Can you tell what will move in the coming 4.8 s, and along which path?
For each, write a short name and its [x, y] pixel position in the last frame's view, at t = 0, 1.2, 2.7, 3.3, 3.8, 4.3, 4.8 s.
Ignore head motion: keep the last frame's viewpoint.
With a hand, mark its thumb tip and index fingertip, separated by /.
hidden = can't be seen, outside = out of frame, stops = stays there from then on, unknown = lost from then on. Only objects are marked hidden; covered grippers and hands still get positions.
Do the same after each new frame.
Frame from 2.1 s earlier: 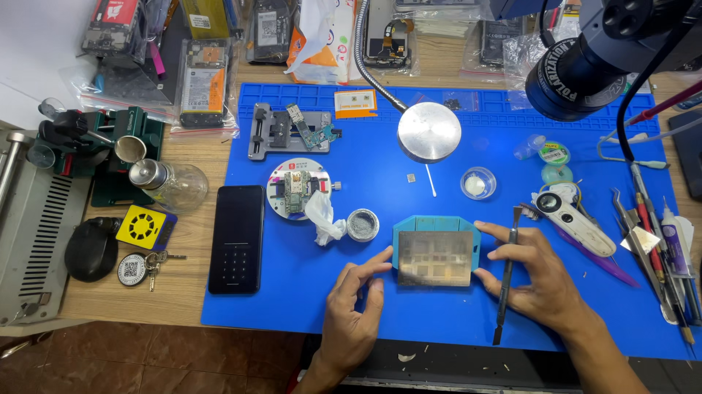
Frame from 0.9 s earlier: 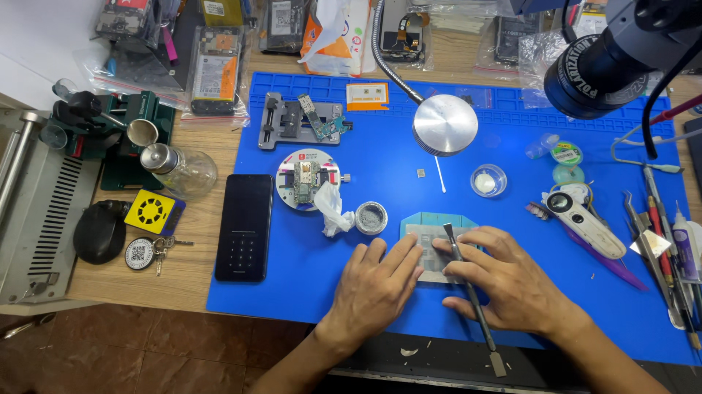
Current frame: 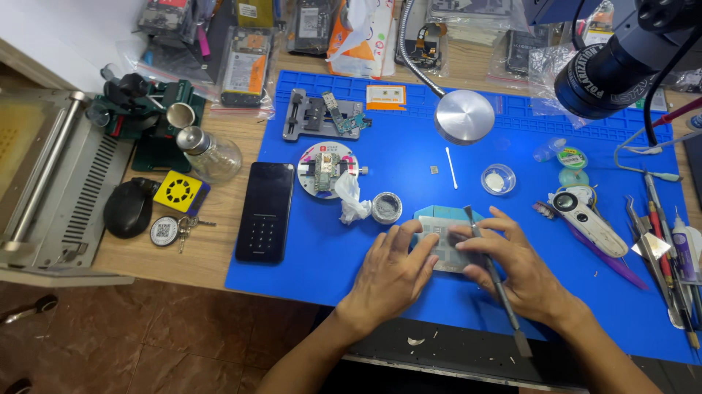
double-ended metal spatula: [497, 281] [437, 308] [447, 310] [454, 300] [455, 298] [455, 296] [459, 293]
small jar of grey solder paste: [386, 207] [387, 235] stops
crumpled white wipe: [350, 199] [383, 208] [390, 211] stops
left hand: [435, 257]/[435, 236] [392, 254]/[381, 221] stops
right hand: [465, 272]/[458, 247] [406, 276]/[412, 266] [410, 271]/[413, 264] [416, 269]/[415, 259] stops

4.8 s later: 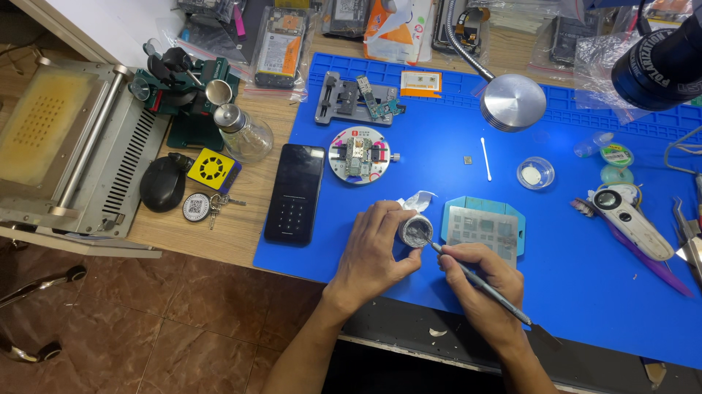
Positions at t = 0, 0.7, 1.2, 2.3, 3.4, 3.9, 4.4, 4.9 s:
teal reballing base with metal stencil: [483, 231] [483, 231] [483, 231] [483, 231] [482, 236] [479, 265] [487, 271] [487, 254]
double-ended metal spatula: [487, 287] [488, 284] [492, 284] [598, 298] [556, 270] [544, 314] [661, 244] [674, 266]
small jar of grey solder paste: [416, 231] [417, 231] [416, 230] [391, 206] stops
white handheld magnifier: [633, 222] [633, 222] [633, 222] [633, 222] [633, 222] [633, 222] [630, 218] [646, 231]
crumpled white wipe: [418, 201] [418, 201] [417, 200] [383, 186] stops
left hand: [417, 249]/[414, 213] [416, 249]/[415, 213] [417, 248]/[413, 211] [404, 226]/[377, 195] [447, 242]/[449, 211] [460, 242]/[475, 219] [485, 325]/[502, 234] [498, 308]/[499, 225]
right hand: [445, 258]/[445, 252] [446, 257]/[447, 250] [455, 256]/[452, 252] [568, 276]/[581, 255] [534, 270]/[535, 244] [519, 311]/[524, 299] [625, 238]/[651, 222] [636, 241]/[672, 244]

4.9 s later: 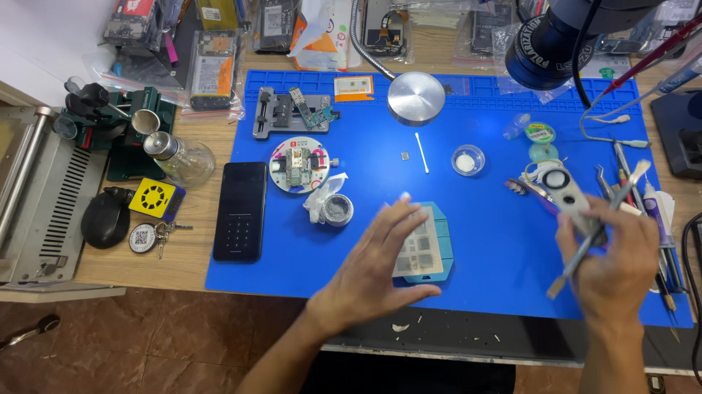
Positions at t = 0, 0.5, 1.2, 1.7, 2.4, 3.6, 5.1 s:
teal reballing base with metal stencil: [423, 243] [418, 245] [418, 245] [418, 245] [418, 245] [418, 245] [434, 228]
double-ended metal spatula: [598, 230] [500, 287] [521, 263] [516, 265] [512, 265] [497, 280] [490, 264]
white handheld magnifier: [570, 201] [375, 249] [402, 241] [400, 236] [398, 232] [288, 240] [289, 256]
left hand: [438, 294]/[426, 214] [376, 255]/[389, 230] [408, 255]/[401, 227] [408, 249]/[401, 219] [409, 245]/[401, 217] [305, 245]/[286, 223] [406, 202]/[399, 203]
right hand: [564, 211]/[592, 210] [462, 279]/[485, 269] [496, 247]/[509, 241] [492, 249]/[504, 243] [488, 250]/[498, 244] [473, 265]/[465, 241] [455, 265]/[472, 241]

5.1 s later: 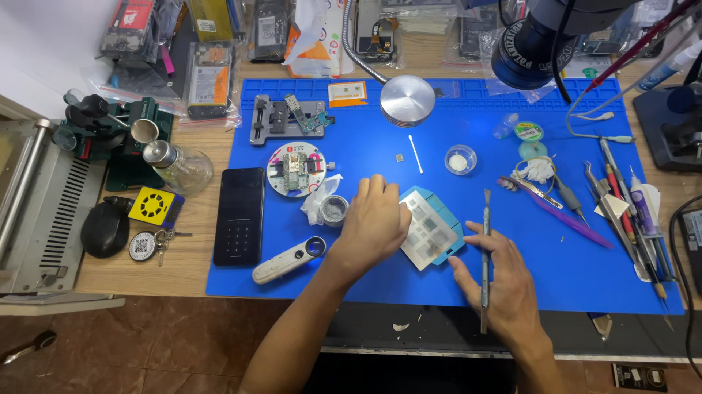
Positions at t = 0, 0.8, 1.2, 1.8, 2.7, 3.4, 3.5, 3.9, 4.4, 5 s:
teal reballing base with metal stencil: [429, 228] [425, 229] [431, 226] [426, 221] [423, 212] stops
double-ended metal spatula: [485, 260] [475, 261] [493, 258] [489, 238] [481, 259] [480, 271] [490, 263] [484, 272] [433, 284] [432, 281]
left hand: [401, 204]/[395, 205] [400, 201]/[400, 196] [405, 215]/[413, 188] [407, 217]/[414, 202] [401, 210]/[407, 197] [400, 207]/[409, 198] [400, 207]/[408, 197] [399, 208]/[408, 200] [394, 204]/[401, 205] [394, 204]/[401, 206]
right hand: [451, 264]/[467, 239] [434, 272]/[460, 241] [450, 271]/[475, 242] [460, 253]/[465, 224] [455, 237]/[449, 225] [445, 247]/[449, 237] [462, 239]/[458, 243] [452, 245]/[452, 238] [416, 260]/[416, 241] [415, 258]/[416, 238]

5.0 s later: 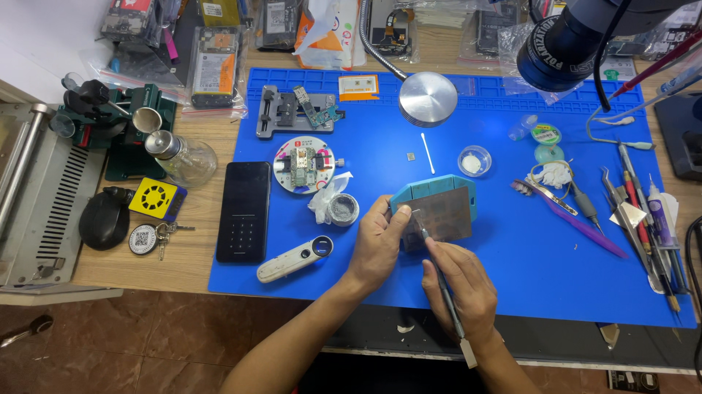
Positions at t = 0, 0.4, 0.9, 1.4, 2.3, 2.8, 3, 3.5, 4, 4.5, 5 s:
double-ended metal spatula: [444, 288] [441, 288] [441, 291] [439, 285] [442, 290] [441, 287] [441, 288] [446, 295] [443, 290] [435, 292] [502, 284]
right hand: [427, 263]/[429, 244] [424, 260]/[426, 243] [424, 261]/[425, 248] [424, 258]/[426, 242] [427, 261]/[427, 250] [426, 258]/[427, 245] [426, 257]/[425, 243] [430, 262]/[426, 247] [423, 260]/[423, 243] [420, 258]/[420, 246] [483, 253]/[465, 249]

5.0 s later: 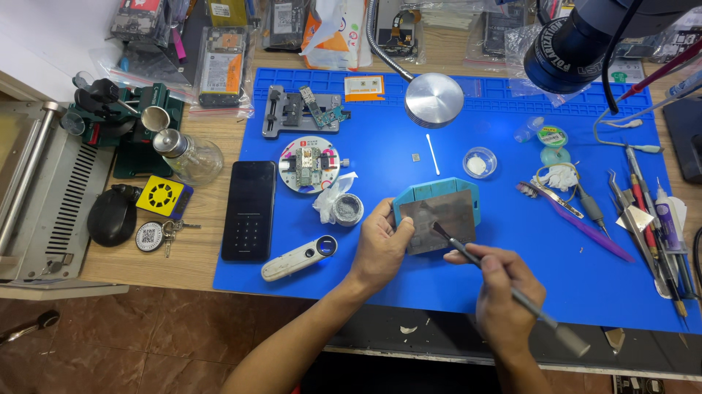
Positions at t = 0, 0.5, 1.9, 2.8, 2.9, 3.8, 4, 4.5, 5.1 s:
double-ended metal spatula: [507, 286] [486, 287] [450, 292] stops
right hand: [488, 255]/[470, 250] [467, 264]/[454, 241] [436, 269]/[434, 248] [431, 262]/[428, 244] [432, 261]/[427, 243] [439, 269]/[435, 250] stops

